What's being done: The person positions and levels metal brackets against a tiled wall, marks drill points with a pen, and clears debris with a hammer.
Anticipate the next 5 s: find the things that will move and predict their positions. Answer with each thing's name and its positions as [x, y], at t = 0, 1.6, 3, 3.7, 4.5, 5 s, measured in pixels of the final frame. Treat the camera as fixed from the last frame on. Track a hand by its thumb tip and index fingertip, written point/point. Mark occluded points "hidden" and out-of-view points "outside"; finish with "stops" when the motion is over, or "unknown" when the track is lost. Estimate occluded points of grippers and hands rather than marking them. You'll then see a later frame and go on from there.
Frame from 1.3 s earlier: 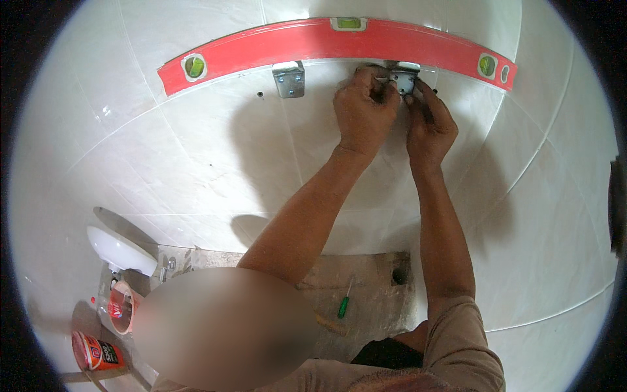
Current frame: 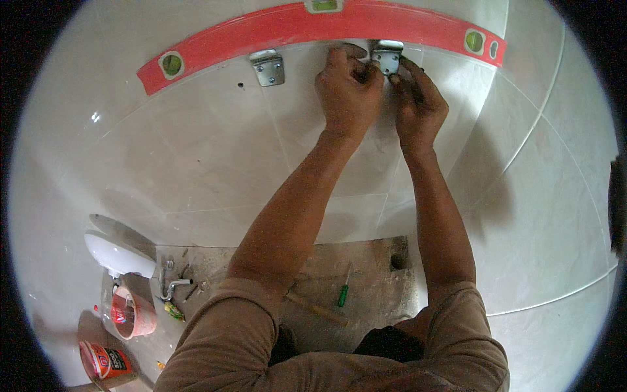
metal bracket: [387, 58] [387, 57] [387, 57] [390, 57] [404, 53] [403, 54]
left hand: [375, 66]/[363, 57] [373, 66]/[364, 61] [383, 65]/[372, 64] [380, 67]/[370, 69] [390, 61]/[377, 64] unknown
right hand: [395, 77]/[402, 61] [398, 79]/[404, 59] [394, 78]/[403, 59] [427, 143]/[431, 127] [380, 269]/[373, 266] [397, 290]/[394, 288]

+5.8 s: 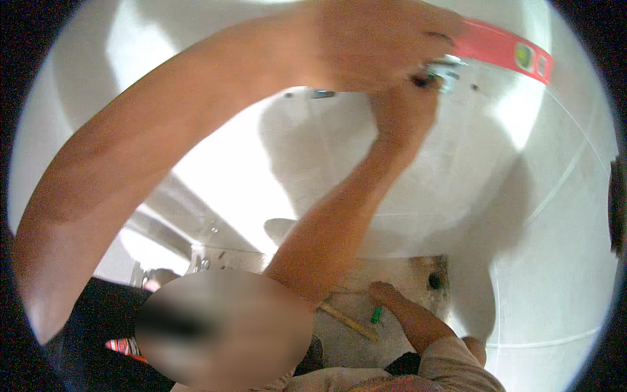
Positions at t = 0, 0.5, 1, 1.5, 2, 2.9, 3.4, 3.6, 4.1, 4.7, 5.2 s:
metal bracket: [444, 74] [447, 77] [443, 80] [429, 81] [345, 123] [441, 75] [437, 75] [438, 72] [437, 70] [432, 72] [431, 77]
black pen with white end: [126, 307] [126, 307] [126, 307] [126, 307] [126, 307] [126, 219] [485, 116] [479, 113] [473, 117] [472, 117] [487, 131]
left hand: [450, 87]/[438, 89] [445, 87]/[433, 88] [435, 98]/[422, 92] [368, 56]/[350, 55] [92, 280]/[94, 290] [431, 91]/[422, 88] [431, 71]/[415, 74] [410, 85]/[409, 71] [435, 85]/[436, 73] [425, 80]/[412, 86] [426, 82]/[418, 85]
right hand: [374, 299]/[377, 293] [377, 288]/[381, 286] [381, 253]/[360, 216] [237, 280]/[196, 254] [190, 295]/[138, 236] [171, 265]/[177, 228] [467, 103]/[475, 99] [460, 98]/[468, 96] [454, 101]/[460, 99] [453, 99]/[462, 94] [474, 112]/[478, 113]

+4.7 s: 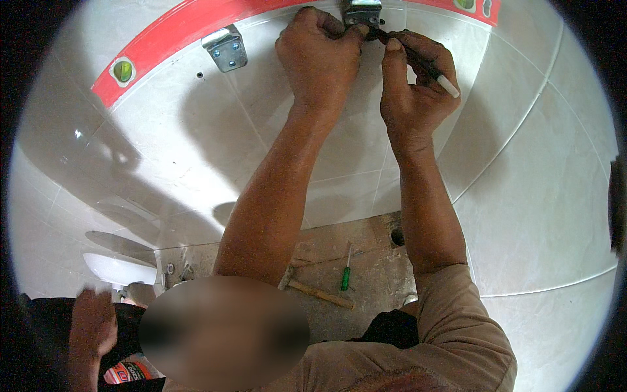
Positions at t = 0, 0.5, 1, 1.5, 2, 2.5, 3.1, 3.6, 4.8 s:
metal bracket: [363, 17] [363, 22] [366, 23] [356, 20] [339, 23] [359, 29] [347, 33] [362, 18] [367, 22]
black pen with white end: [418, 62] [440, 78] [440, 81] [421, 41] [390, 30] [400, 32] [388, 50] [412, 40] [449, 97]
left hand: [355, 27]/[339, 36] [357, 29]/[346, 33] [358, 31]/[346, 31] [360, 33]/[332, 30] [333, 29]/[313, 24] [356, 38]/[341, 27] [331, 38]/[316, 26] [359, 32]/[340, 20] [359, 34]/[337, 30]
right hand: [392, 44]/[403, 38] [421, 58]/[426, 59] [420, 73]/[411, 71] [377, 32]/[384, 32] [361, 34]/[368, 38] [379, 37]/[380, 40] [363, 42]/[367, 49] [379, 34]/[385, 38] [426, 74]/[425, 66]

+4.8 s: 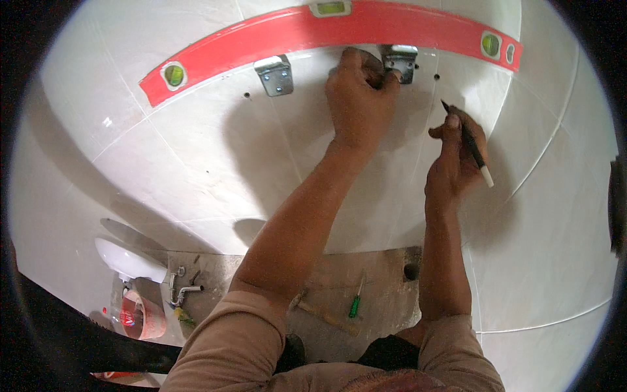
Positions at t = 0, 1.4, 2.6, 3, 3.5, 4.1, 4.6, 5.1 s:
metal bracket: [401, 64] [397, 62] [387, 68] [397, 72] [400, 71] [403, 76] hidden hidden
black pen with white end: [468, 143] [436, 101] [432, 95] [451, 106] [450, 97] [451, 95] [439, 118] [436, 116]
left hand: [393, 75]/[374, 69] [388, 69]/[375, 69] [389, 64]/[374, 68] [390, 67]/[376, 69] [388, 72]/[375, 68] [392, 69]/[378, 70] [396, 71]/[387, 74] [396, 67]/[387, 75]
right hand: [450, 119]/[450, 110] [409, 83]/[415, 73] [406, 78]/[409, 72] [421, 86]/[427, 76] [424, 81]/[427, 75] [421, 76]/[426, 71] [419, 100]/[424, 93] [416, 95]/[422, 91]

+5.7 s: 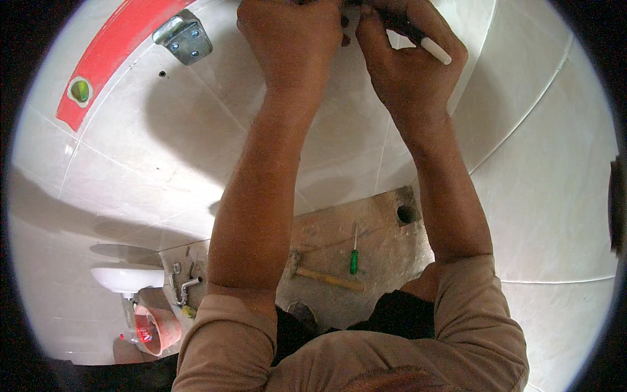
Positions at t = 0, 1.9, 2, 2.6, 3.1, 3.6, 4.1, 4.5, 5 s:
red spirit level: [127, 24] outside outside [57, 139] [157, 271] [208, 272] [243, 271] [233, 274] [221, 282]
metal bracket: hidden [362, 13] [371, 25] [363, 156] [302, 222] [304, 249] [304, 249] [259, 262] [246, 265]
black pen with white end: [411, 33] [433, 0] [442, 11] [387, 127] [286, 201] [294, 235] [311, 232] [261, 245] [258, 265]
left hand: outside outside outside [109, 193]/[71, 200] [170, 262]/[153, 267] [225, 262]/[222, 270] [244, 264]/[239, 272] [232, 266]/[225, 272] [223, 276]/[214, 283]
right hand: [371, 9]/[376, 3] [382, 2]/[387, 1] [391, 14]/[394, 14] [357, 140]/[364, 135] [298, 215]/[301, 204] [303, 236]/[309, 231] [311, 237]/[314, 237] [264, 255]/[269, 256] [260, 274]/[269, 271]

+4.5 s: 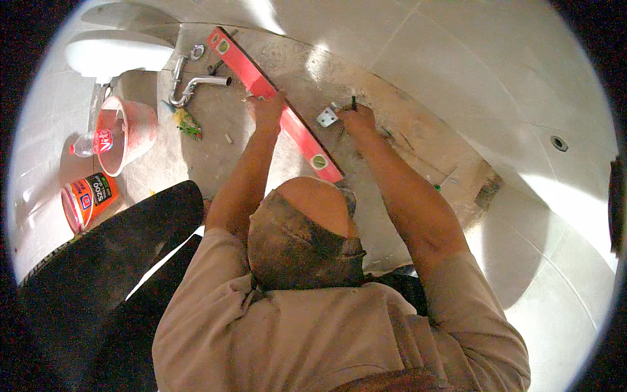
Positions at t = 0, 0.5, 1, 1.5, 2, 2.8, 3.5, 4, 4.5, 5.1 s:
red spirit level: [272, 103] [251, 96] [277, 110] [341, 92] stops
metal bracket: [328, 116] [315, 111] [315, 111] [315, 111] [315, 111] [315, 111] hidden hidden hidden hidden
black pen with white end: [354, 104] [338, 126] [298, 123] [298, 123] [298, 123] hidden hidden hidden hidden hidden
wooden-handled hammer: [397, 198] [397, 198] [397, 198] [397, 198] [395, 176] [466, 240] [583, 320] [581, 312] hidden hidden
long metal nail: hidden hidden [346, 122] [342, 112] [368, 121] [513, 144] hidden hidden hidden hidden
left hand: [281, 94]/[263, 96] [251, 97]/[232, 98] [262, 95]/[246, 89] [345, 124]/[348, 119] [372, 118]/[375, 115] [397, 125]/[408, 123] unknown
right hand: [337, 111]/[340, 114] [322, 133]/[331, 133] [411, 184]/[416, 181] [420, 189]/[436, 181] [389, 189]/[396, 177] [438, 236]/[443, 230] [588, 271]/[585, 264] [579, 257]/[579, 252] [593, 273]/[592, 258] unknown

